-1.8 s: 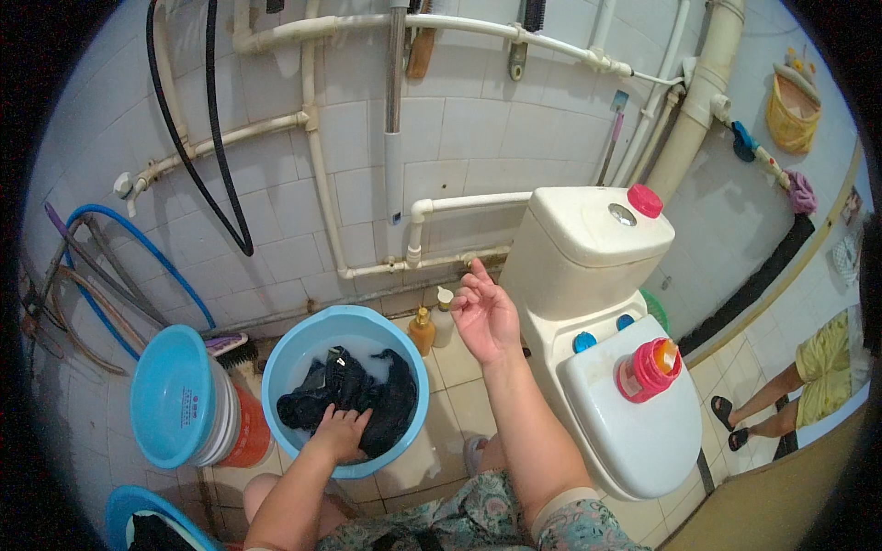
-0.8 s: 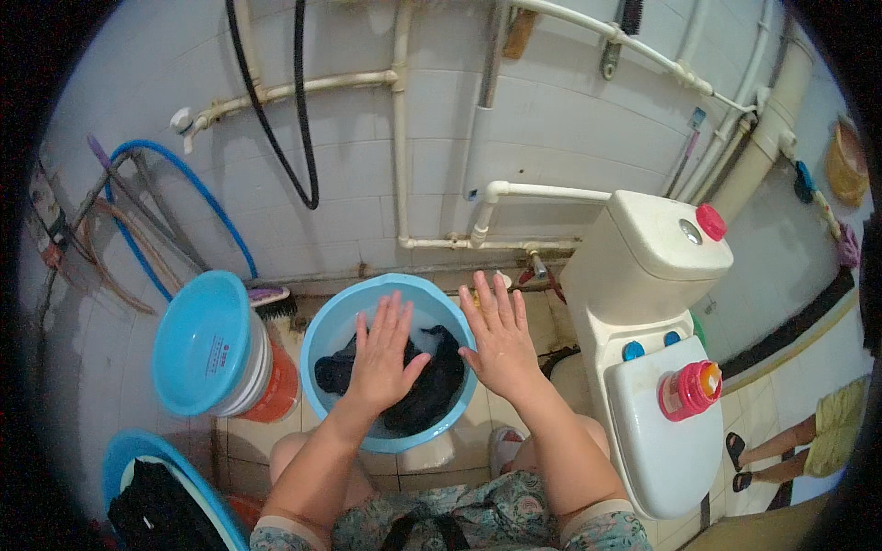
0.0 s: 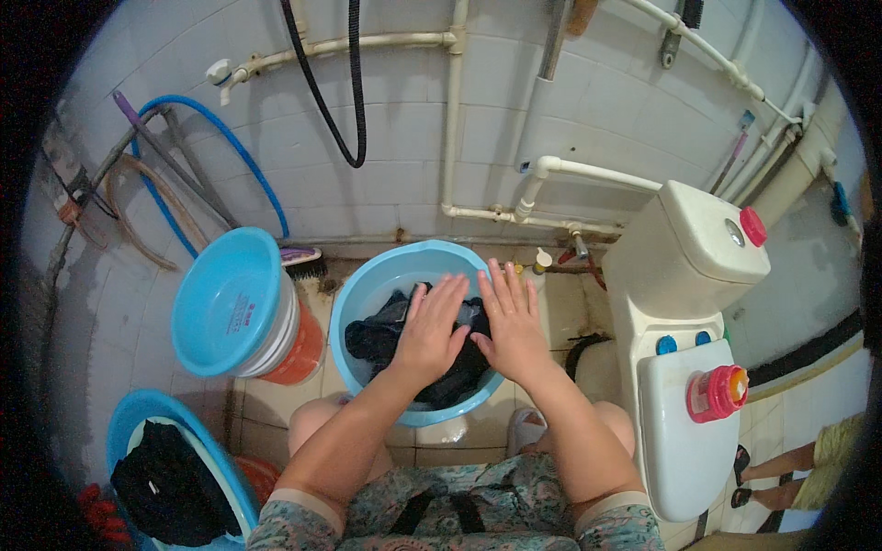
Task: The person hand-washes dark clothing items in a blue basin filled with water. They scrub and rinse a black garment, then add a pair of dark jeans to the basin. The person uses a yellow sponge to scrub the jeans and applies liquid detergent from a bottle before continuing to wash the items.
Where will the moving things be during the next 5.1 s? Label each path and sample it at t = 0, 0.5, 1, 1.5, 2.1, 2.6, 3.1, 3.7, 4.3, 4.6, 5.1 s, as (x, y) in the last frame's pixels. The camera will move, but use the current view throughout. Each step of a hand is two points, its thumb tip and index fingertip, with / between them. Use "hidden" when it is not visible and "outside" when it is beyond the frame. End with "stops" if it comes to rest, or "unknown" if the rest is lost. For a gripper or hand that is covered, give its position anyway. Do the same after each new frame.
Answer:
left hand: (464, 329)/(464, 285) (436, 301)/(450, 279) (437, 307)/(449, 282) (447, 313)/(456, 289) (443, 310)/(454, 290) (438, 308)/(452, 289) (447, 309)/(453, 291) (462, 317)/(458, 305) (466, 324)/(462, 311) (458, 314)/(460, 305) (448, 314)/(456, 300)
right hand: (480, 333)/(485, 273) (518, 286)/(499, 284) (526, 283)/(503, 282) (525, 284)/(504, 284) (506, 290)/(499, 282) (502, 293)/(493, 280) (480, 312)/(476, 303) (473, 327)/(475, 321) (481, 325)/(484, 325) (479, 309)/(479, 314) (482, 305)/(475, 305)

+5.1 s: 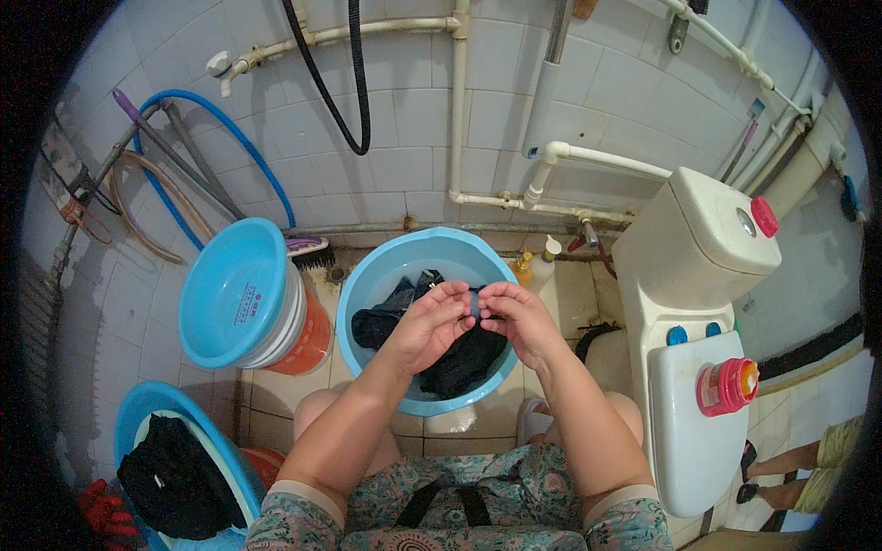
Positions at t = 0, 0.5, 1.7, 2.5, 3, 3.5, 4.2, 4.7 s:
left hand: (456, 302)/(464, 287) (464, 314)/(467, 297) (465, 305)/(466, 295) (478, 319)/(476, 312) (463, 303)/(467, 292) stops
right hand: (490, 293)/(483, 293) (493, 293)/(485, 290) (480, 312)/(480, 306) (490, 315)/(492, 311) (498, 292)/(490, 295) (510, 283)/(508, 291) (512, 295)/(511, 281) (512, 289)/(513, 293)

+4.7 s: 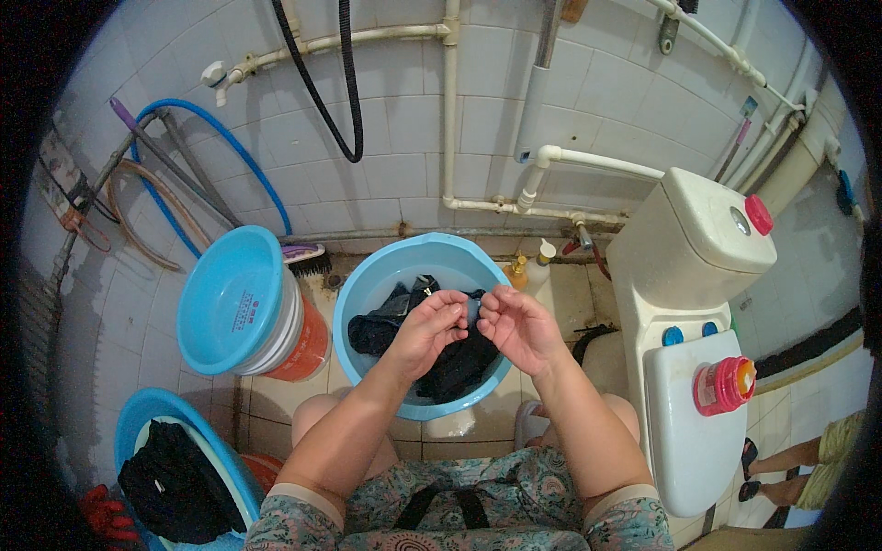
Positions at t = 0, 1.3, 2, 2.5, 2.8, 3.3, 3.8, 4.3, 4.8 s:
black garment: (452, 362) (452, 362) (452, 362) (452, 362) (452, 362) (452, 362) (421, 334) (416, 326) (404, 315)
left hand: (456, 307)/(464, 298) (463, 306)/(468, 301) (446, 296)/(455, 315) (458, 301)/(473, 317) (459, 306)/(469, 322) (453, 313)/(469, 325) (482, 379)/(487, 340) (454, 385)/(462, 342) (443, 367)/(454, 342)
right hand: (504, 294)/(505, 297) (482, 301)/(463, 316) (472, 309)/(453, 320) (500, 286)/(478, 277) (487, 296)/(477, 281) (475, 305)/(467, 293) (492, 302)/(487, 287) (487, 304)/(478, 290) (478, 303)/(467, 289)

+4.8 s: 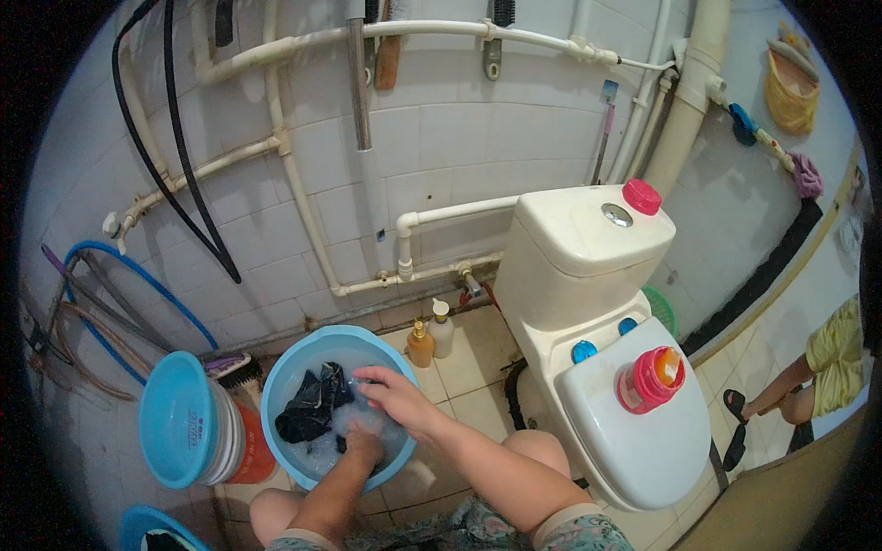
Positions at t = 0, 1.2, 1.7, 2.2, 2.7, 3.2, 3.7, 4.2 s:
black garment: (322, 405) (328, 426) (326, 405) (323, 406) (304, 408) (318, 397) (305, 398) (365, 404)
left hand: (379, 440)/(382, 415) (333, 425)/(328, 401) (338, 424)/(288, 362) (326, 402)/(312, 371) (295, 393)/(280, 374) (305, 383)/(288, 359) (285, 383)/(273, 358) (365, 444)/(366, 406)
right hand: (363, 386)/(354, 374) (353, 437)/(337, 385) (350, 395)/(352, 363) (365, 391)/(360, 352) (352, 413)/(350, 372) (365, 375)/(364, 351) (353, 377)/(356, 346) (383, 372)/(383, 353)

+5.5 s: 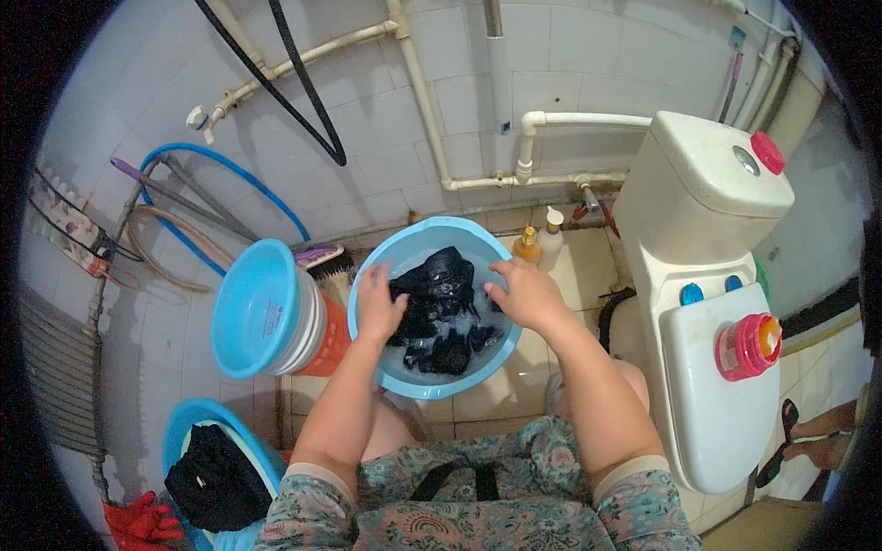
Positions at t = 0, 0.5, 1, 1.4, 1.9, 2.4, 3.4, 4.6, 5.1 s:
black garment: (436, 300) (425, 294) (443, 277) (424, 288) (423, 305) (416, 306) (426, 283) (432, 292) (444, 294)
left hand: (404, 296)/(391, 263) (441, 331)/(444, 325) (432, 312)/(451, 290) (442, 323)/(445, 310) (395, 268)/(394, 251) (363, 262)/(381, 249) (374, 277)/(366, 267) (370, 278)/(362, 268) (464, 300)/(450, 250)
right hand: (491, 286)/(497, 270) (491, 287)/(498, 272) (503, 288)/(510, 272) (502, 288)/(509, 274) (439, 343)/(445, 312) (473, 322)/(472, 304) (514, 251)/(522, 239) (524, 271)/(536, 270) (461, 275)/(458, 266)

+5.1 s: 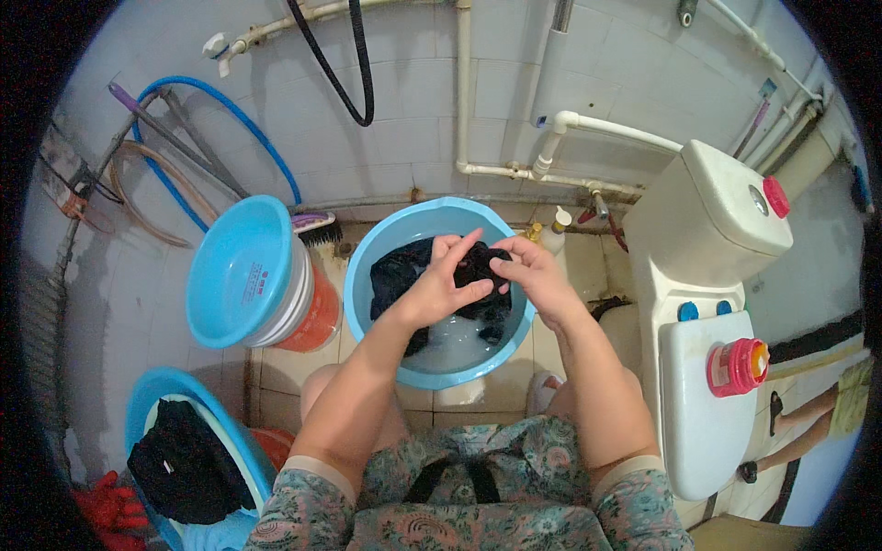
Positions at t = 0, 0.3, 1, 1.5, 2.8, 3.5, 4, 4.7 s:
black garment: (469, 278) (457, 283) (418, 280) (471, 295) (505, 273) (466, 271) (456, 276) (466, 276)
left hand: (488, 288)/(479, 233) (446, 254)/(440, 240) (377, 227)/(382, 214) (472, 294)/(479, 269) (511, 354)/(506, 315) (441, 254)/(427, 242) (432, 253)/(429, 230) (449, 276)/(430, 227)
right hand: (493, 261)/(488, 251) (495, 243)/(487, 249) (492, 297)/(502, 293) (539, 243)/(538, 243) (573, 229)/(577, 218) (585, 246)/(584, 233) (556, 270)/(550, 257) (557, 274)/(568, 267)

